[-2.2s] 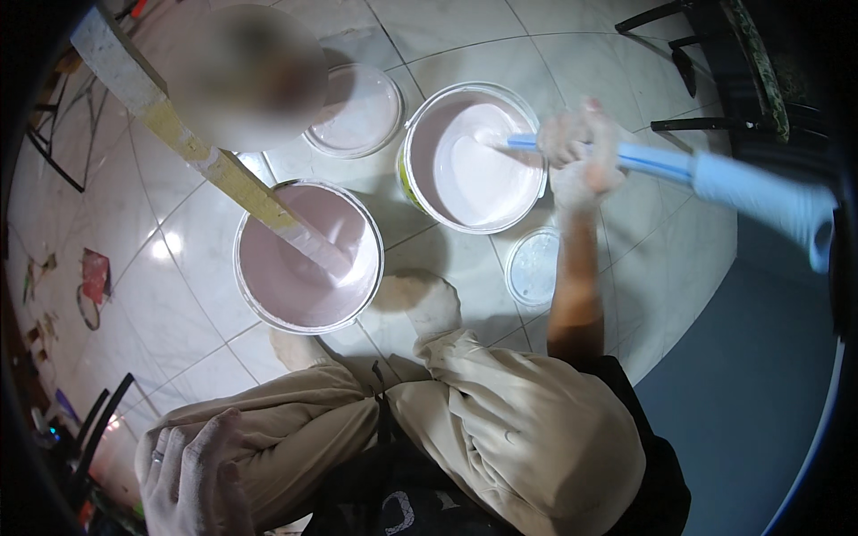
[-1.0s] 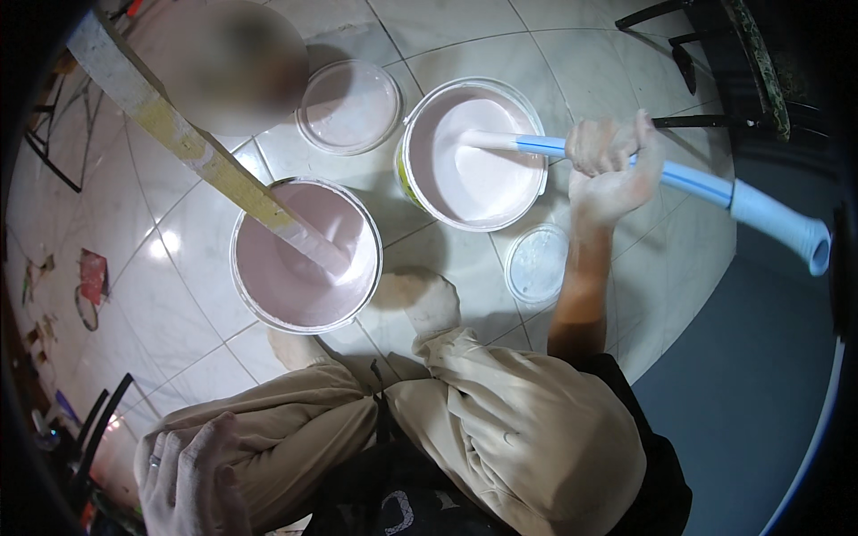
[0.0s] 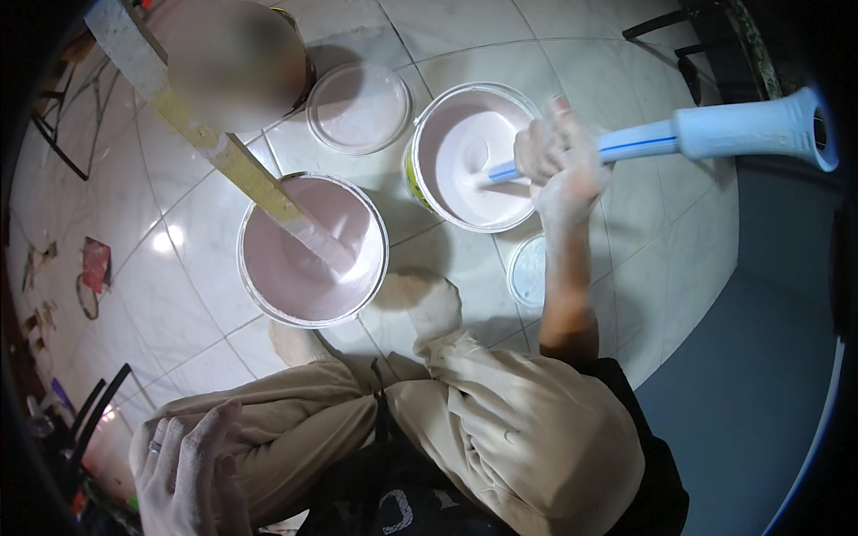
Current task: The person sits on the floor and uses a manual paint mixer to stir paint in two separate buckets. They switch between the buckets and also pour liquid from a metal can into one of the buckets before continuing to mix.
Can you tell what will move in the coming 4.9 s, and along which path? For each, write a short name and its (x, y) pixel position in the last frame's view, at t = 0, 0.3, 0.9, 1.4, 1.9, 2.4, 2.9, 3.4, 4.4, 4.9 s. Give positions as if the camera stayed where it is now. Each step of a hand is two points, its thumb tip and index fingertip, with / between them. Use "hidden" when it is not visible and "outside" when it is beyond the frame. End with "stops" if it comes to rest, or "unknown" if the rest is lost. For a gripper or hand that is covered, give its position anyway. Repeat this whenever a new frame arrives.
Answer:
blue-handled paint mixing rod: (630, 142) (642, 158) (639, 163) (625, 183) (705, 209) (648, 198) (629, 142) (633, 157) (630, 170) (635, 152)
metal can with yellow rim: (255, 62) (255, 62) (255, 62) (255, 62) (255, 62) (255, 62) (255, 62) (255, 62) (263, 65) (329, 22)
left hand: (216, 466)/(227, 411) (215, 471)/(222, 417) (214, 469)/(219, 410) (208, 465)/(220, 410) (225, 470)/(237, 411) (218, 469)/(223, 413) (217, 470)/(216, 418) (206, 470)/(203, 417) (220, 70)/(227, 68) (276, 5)/outside
right hand: (577, 98)/(579, 156) (605, 103)/(594, 152) (635, 112)/(622, 163) (717, 163)/(703, 198) (825, 253)/(795, 296) (732, 162)/(719, 210) (578, 99)/(581, 158) (594, 111)/(591, 162) (572, 129)/(583, 181) (580, 111)/(590, 164)

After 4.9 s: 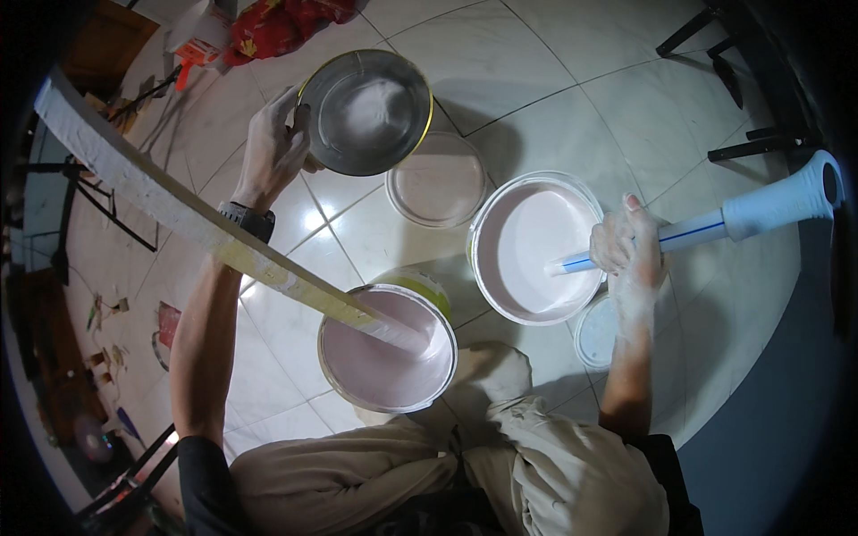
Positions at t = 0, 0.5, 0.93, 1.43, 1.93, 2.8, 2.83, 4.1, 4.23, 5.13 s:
blue-handled paint mixing rod: (684, 236) (677, 192) (658, 181) stops
metal can with yellow rim: (365, 114) (401, 105) (405, 118) (410, 108) (503, 100) (546, 152) (544, 153) (549, 161) stops
left hand: (305, 110)/(318, 98) (336, 89)/(346, 68) (337, 104)/(346, 83) (343, 102)/(350, 79) (260, 259)/(262, 259) (476, 201)/(476, 113) (472, 200)/(476, 114) (456, 209)/(476, 113) (455, 213)/(473, 114) (449, 205)/(472, 118)
right hand: (627, 194)/(640, 252) (642, 173)/(630, 205) (650, 181)/(663, 176) (478, 105)/(473, 102) (583, 73)/(554, 38) (625, 111)/(584, 63) (625, 110)/(584, 62) (629, 124)/(589, 66) stops

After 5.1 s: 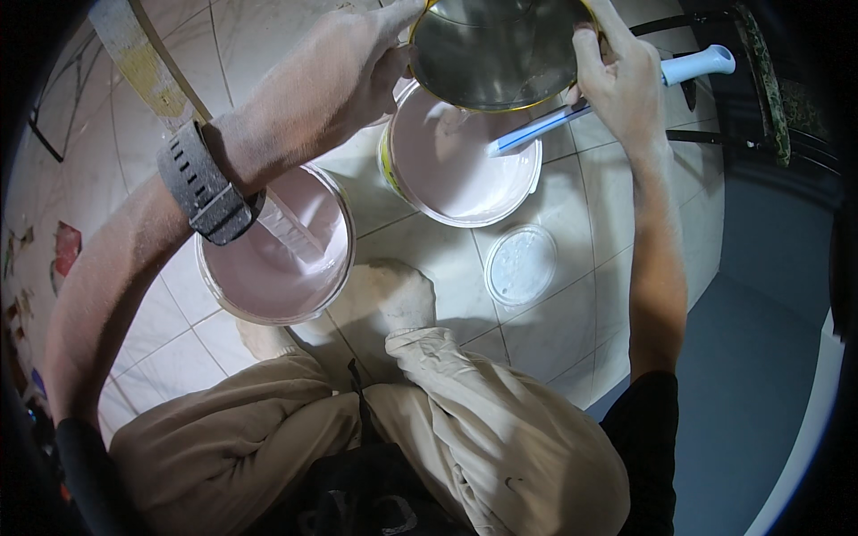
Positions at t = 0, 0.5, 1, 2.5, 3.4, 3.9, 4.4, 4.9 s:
blue-handled paint mixing rod: (606, 100) (606, 100) (606, 100) (653, 134) (657, 152) (654, 106) (675, 233) (662, 183)
metal can with yellow rim: (499, 47) outside outside (444, 2) stops
left hand: (383, 53)/outside outside (180, 468)/(186, 404) (247, 501)/(234, 437) (239, 492)/(252, 444) (296, 212)/(351, 117) (604, 232)/(644, 167) (399, 89)/(399, 73)
right hand: (595, 28)/outside outside (502, 3)/(496, 6) unknown

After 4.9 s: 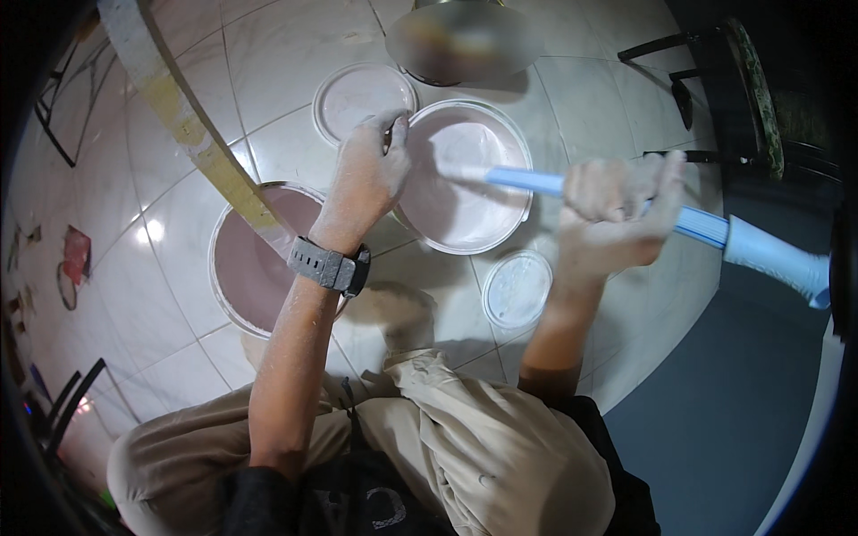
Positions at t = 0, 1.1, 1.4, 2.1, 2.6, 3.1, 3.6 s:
blue-handled paint mixing rod: (641, 210) (652, 198) (659, 237) (638, 221) (643, 224) (648, 230) (645, 223)
left hand: (401, 124)/(403, 108) (570, 217)/(592, 163) (633, 242)/(632, 239) (598, 211)/(595, 214) (614, 215)/(608, 229) (625, 222)/(618, 225) (618, 215)/(608, 221)
right hand: (677, 165)/(634, 206) (706, 151)/(677, 215) (773, 280)/(712, 322) (713, 207)/(669, 253) (738, 223)/(690, 274) (756, 240)/(702, 296) (747, 228)/(696, 280)

